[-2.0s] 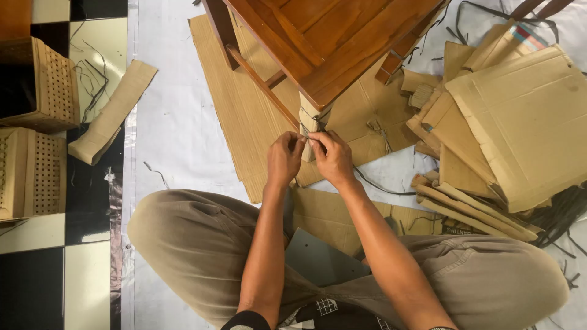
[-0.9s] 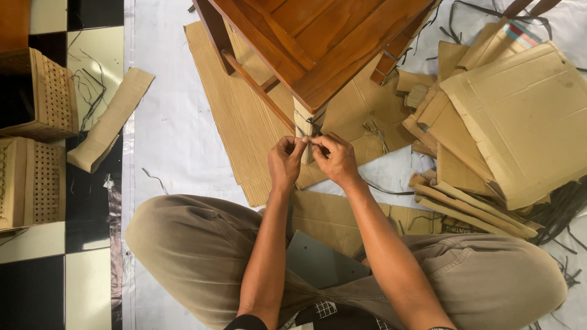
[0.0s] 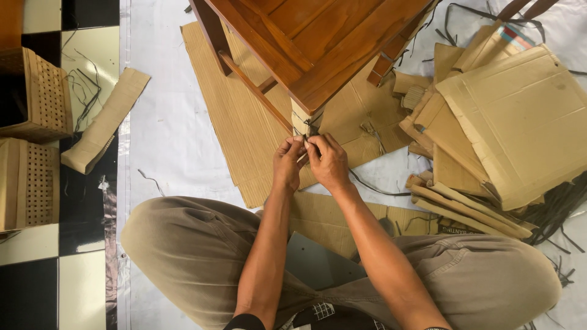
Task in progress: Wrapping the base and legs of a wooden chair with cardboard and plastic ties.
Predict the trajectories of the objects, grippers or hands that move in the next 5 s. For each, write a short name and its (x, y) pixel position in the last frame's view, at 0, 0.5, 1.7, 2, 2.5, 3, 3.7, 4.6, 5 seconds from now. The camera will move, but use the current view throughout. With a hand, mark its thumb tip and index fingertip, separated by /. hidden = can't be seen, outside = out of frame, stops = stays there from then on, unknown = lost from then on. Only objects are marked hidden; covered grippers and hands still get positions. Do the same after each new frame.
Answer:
left hand: (301, 138)/(302, 140) (301, 139)/(300, 140) (299, 146)/(297, 145) (295, 140)/(293, 140) (297, 151)/(297, 150) (297, 154)/(297, 153) (287, 141)/(291, 137) (293, 150)/(296, 147) (302, 150)/(302, 147)
right hand: (307, 144)/(309, 142) (309, 144)/(304, 139) (314, 142)/(315, 140) (322, 137)/(323, 136) (318, 142)/(321, 140) (318, 142)/(322, 141) (317, 141)/(318, 139) (303, 146)/(304, 140) (306, 141)/(301, 136)

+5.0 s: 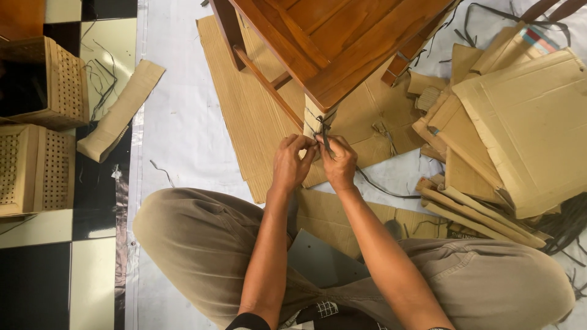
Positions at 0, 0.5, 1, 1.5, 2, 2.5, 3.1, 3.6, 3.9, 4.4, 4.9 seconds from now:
short black plastic tie: (317, 139) (318, 135) (318, 134) (320, 136) (316, 138) (312, 134) (316, 140) (319, 141) (319, 140) (320, 142) (330, 155)
left hand: (314, 149)/(314, 147) (313, 135)/(314, 136) (314, 138)/(316, 135) (316, 141)/(319, 140) (311, 142)/(312, 132) (309, 136)/(309, 133) (310, 132)/(310, 131) (318, 138)/(319, 139) (317, 134)/(317, 137) (317, 136)/(316, 137) (314, 139)/(297, 129)
right hand: (319, 141)/(314, 135) (320, 141)/(317, 136) (323, 136)/(327, 135) (322, 140)/(321, 135) (321, 136)/(318, 136) (316, 138)/(316, 136) (319, 146)/(319, 145) (321, 147)/(320, 145) (319, 148)/(317, 149) (320, 150)/(318, 149) (331, 152)/(331, 149)

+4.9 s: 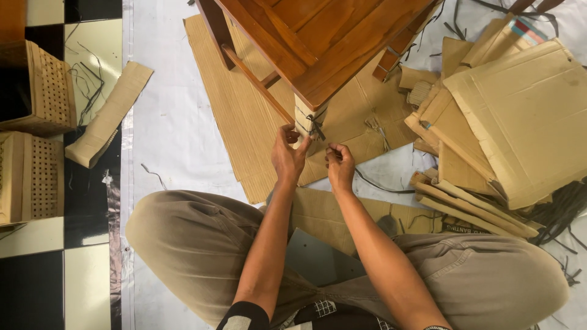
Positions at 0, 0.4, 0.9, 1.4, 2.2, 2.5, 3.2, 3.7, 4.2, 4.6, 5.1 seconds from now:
short black plastic tie: (327, 152) (326, 162) (329, 186) hidden hidden hidden hidden hidden hidden hidden hidden
thin black plastic tie: hidden hidden hidden hidden hidden hidden hidden hidden (414, 203) (383, 204) (345, 175)
tangled bunch of black plastic ties: hidden hidden (553, 268) (553, 268) (553, 268) (553, 268) (531, 296) (474, 256) (450, 235) stops
left hand: (311, 137)/(294, 127) (316, 162)/(311, 160) (327, 189)/(326, 188) (345, 200)/(344, 198) (384, 250)/(389, 229) (376, 253)/(383, 230) (379, 249)/(383, 225) (382, 241)/(382, 223) (372, 205)/(371, 200) (365, 210)/(369, 206) (331, 170)/(333, 166)
right hand: (328, 149)/(329, 146) (331, 158)/(332, 156) (333, 186)/(331, 186) (384, 203)/(384, 201) (495, 271)/(521, 302) (497, 274)/(545, 289) (467, 283)/(473, 284) (405, 233)/(413, 227) (430, 204)/(427, 204) (398, 204)/(396, 195) (357, 185)/(357, 185)

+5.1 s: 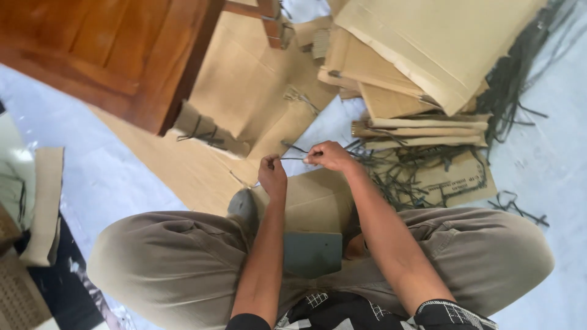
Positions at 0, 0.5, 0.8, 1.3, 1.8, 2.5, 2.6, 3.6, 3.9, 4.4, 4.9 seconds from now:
thin black plastic tie: (292, 159) (281, 127) (274, 107) (260, 117) (268, 131) (273, 146) (273, 146) (272, 152) (271, 152) (271, 145) (269, 143)
left hand: (276, 161)/(278, 156) (253, 160)/(249, 158) (232, 141)/(225, 135) (242, 126)/(244, 113) (251, 142)/(254, 142) (270, 141)/(269, 142) (271, 141)/(270, 143) (273, 144)/(273, 148) (274, 144)/(272, 148) (277, 145)/(277, 149) (277, 151)/(272, 146)
right hand: (306, 162)/(308, 162) (306, 126)/(306, 124) (293, 112)/(297, 118) (269, 107)/(270, 112) (284, 114)/(285, 118) (278, 147)/(275, 144) (278, 150)/(275, 148) (276, 158)/(272, 160) (277, 154)/(275, 155) (266, 144)/(269, 140) (270, 141)/(270, 139)

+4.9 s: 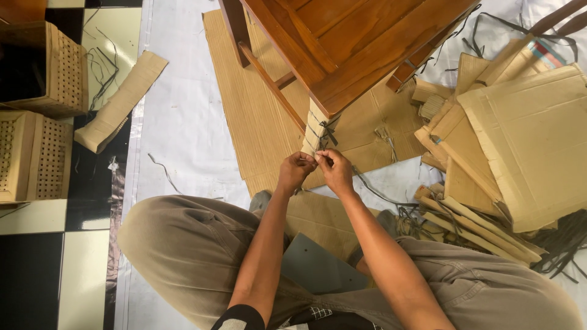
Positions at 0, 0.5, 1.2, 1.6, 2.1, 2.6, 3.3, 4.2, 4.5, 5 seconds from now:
left hand: (315, 168)/(313, 161) (317, 161)/(317, 160) (319, 160)/(319, 158) (319, 159)/(318, 160) (317, 168)/(318, 167) (310, 153)/(310, 159) (314, 154)/(313, 153) (308, 156)/(307, 154) (305, 153)/(303, 153) (301, 150)/(298, 151)
right hand: (317, 157)/(318, 155) (318, 163)/(315, 156) (331, 172)/(328, 167) (322, 166)/(323, 156) (322, 159)/(321, 155) (318, 160)/(317, 157) (320, 158)/(319, 155) (323, 158)/(322, 155) (327, 156)/(327, 153) (323, 162)/(318, 157)

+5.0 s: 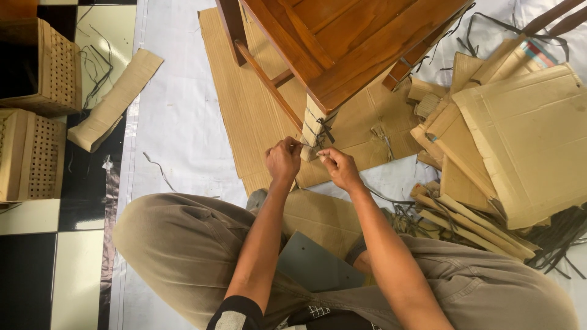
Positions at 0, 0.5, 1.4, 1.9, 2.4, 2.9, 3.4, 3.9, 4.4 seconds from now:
left hand: (301, 148)/(298, 148) (300, 151)/(298, 151) (317, 155)/(317, 150) (317, 159)/(317, 153) (318, 165)/(318, 157) (314, 163)/(316, 156) (314, 160)/(313, 158) (305, 145)/(311, 151) (311, 148)/(310, 153)

